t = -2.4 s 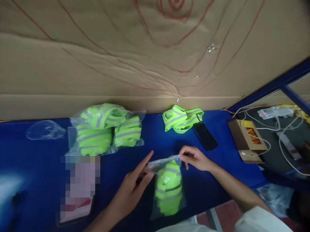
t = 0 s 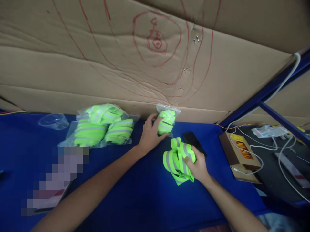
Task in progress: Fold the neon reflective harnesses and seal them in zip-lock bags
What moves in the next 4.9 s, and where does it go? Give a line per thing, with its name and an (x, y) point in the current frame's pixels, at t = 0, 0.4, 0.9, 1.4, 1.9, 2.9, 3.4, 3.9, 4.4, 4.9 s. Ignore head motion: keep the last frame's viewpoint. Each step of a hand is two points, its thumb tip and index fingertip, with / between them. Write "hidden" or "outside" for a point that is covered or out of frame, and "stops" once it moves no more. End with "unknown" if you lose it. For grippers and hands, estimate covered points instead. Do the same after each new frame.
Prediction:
neon reflective harness with black buckle: (178, 160) (177, 159) (178, 158) (167, 163) (151, 165) (142, 166) (145, 170) (145, 176) (152, 184) (153, 181)
left hand: (165, 133)/(164, 120) (168, 123)/(159, 111) (169, 121)/(159, 111) (161, 167)/(156, 146) (141, 157)/(142, 152) (135, 165)/(137, 149) (141, 163)/(143, 156) (140, 160)/(143, 156) (150, 171)/(148, 160) (136, 164)/(138, 156)
right hand: (184, 155)/(183, 152) (182, 153)/(182, 152) (181, 152)/(182, 153) (174, 158)/(171, 149) (177, 154)/(181, 144) (157, 183)/(153, 174) (163, 160)/(160, 152) (153, 169)/(156, 149) (169, 157)/(166, 153) (175, 148)/(177, 146)

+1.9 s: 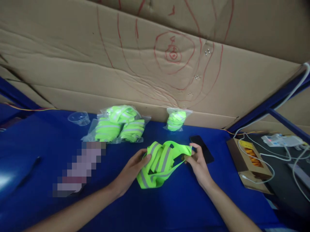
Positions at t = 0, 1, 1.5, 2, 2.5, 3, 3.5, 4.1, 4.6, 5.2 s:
neon reflective harness with black buckle: (161, 163) (152, 163) (155, 168) (155, 173) (162, 181) (162, 179) (176, 173) (168, 154) (168, 155) (160, 154)
left hand: (153, 154)/(153, 151) (148, 161)/(148, 148) (151, 161)/(153, 154) (151, 158)/(154, 154) (161, 168)/(158, 159) (149, 160)/(151, 153) (148, 174)/(162, 170) (132, 139)/(134, 129) (132, 145)/(139, 139) (138, 153)/(142, 158)
right hand: (185, 155)/(189, 146) (166, 180)/(162, 172) (172, 159)/(169, 152) (163, 168)/(166, 148) (178, 157)/(176, 153) (184, 149)/(186, 147) (214, 135)/(211, 135) (225, 134)/(222, 135) (217, 154)/(215, 159) (182, 172)/(180, 148)

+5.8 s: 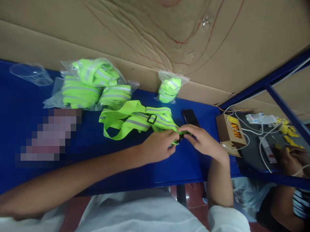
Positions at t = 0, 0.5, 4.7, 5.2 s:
neon reflective harness with black buckle: (143, 121) (134, 118) hidden hidden
left hand: (174, 144)/(178, 141) (167, 128)/(171, 122) unknown
right hand: (185, 136)/(177, 131) (172, 136)/(173, 118) unknown

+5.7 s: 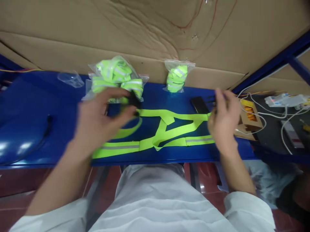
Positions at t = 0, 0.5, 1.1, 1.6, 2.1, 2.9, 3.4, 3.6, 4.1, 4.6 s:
neon reflective harness with black buckle: (162, 128) (164, 133) (158, 133) (159, 133) (164, 108) (163, 103) (155, 107) (161, 105) (163, 106) (159, 109)
left hand: (135, 107)/(132, 96) (162, 124)/(161, 117) (163, 125)/(164, 114) (152, 132)/(157, 114) (181, 85)/(176, 59) (175, 49)/(178, 69) (179, 91)/(181, 78) (184, 95)/(185, 86) (184, 100)/(185, 89) (177, 95)/(179, 88)
right hand: (217, 109)/(217, 89) (185, 120)/(179, 101) (167, 125)/(165, 105) (162, 130)/(168, 99) (188, 56)/(186, 29) (191, 37)/(177, 61) (171, 83)/(170, 44) (179, 62)/(176, 71) (186, 58)/(189, 65) (163, 89)/(170, 86)

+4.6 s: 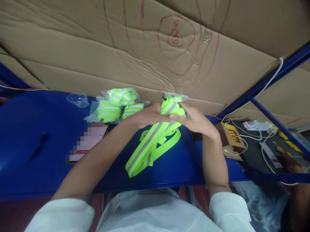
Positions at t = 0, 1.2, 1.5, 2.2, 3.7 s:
neon reflective harness with black buckle: (162, 131) (164, 128) (172, 122) (175, 128) (179, 121)
left hand: (177, 121)/(178, 114) (177, 126)/(179, 124) (183, 131)/(187, 125) (182, 132)/(183, 132) (180, 137)/(182, 130)
right hand: (168, 116)/(171, 113) (163, 118)/(166, 108) (176, 105)/(181, 107) (178, 103)/(175, 101) (183, 101)/(179, 106)

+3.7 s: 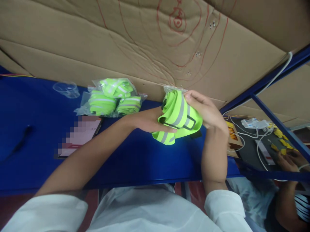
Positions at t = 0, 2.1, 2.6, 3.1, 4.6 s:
neon reflective harness with black buckle: (178, 117) (157, 103) (181, 128) (177, 133) (178, 150)
left hand: (178, 135)/(181, 126) (155, 77)/(156, 97) (90, 96)/(77, 103) (82, 85)/(77, 88) (169, 140)/(164, 137)
right hand: (183, 95)/(179, 101) (152, 102)/(157, 98) (182, 128)/(183, 124) (176, 134)/(179, 129) (183, 145)/(170, 140)

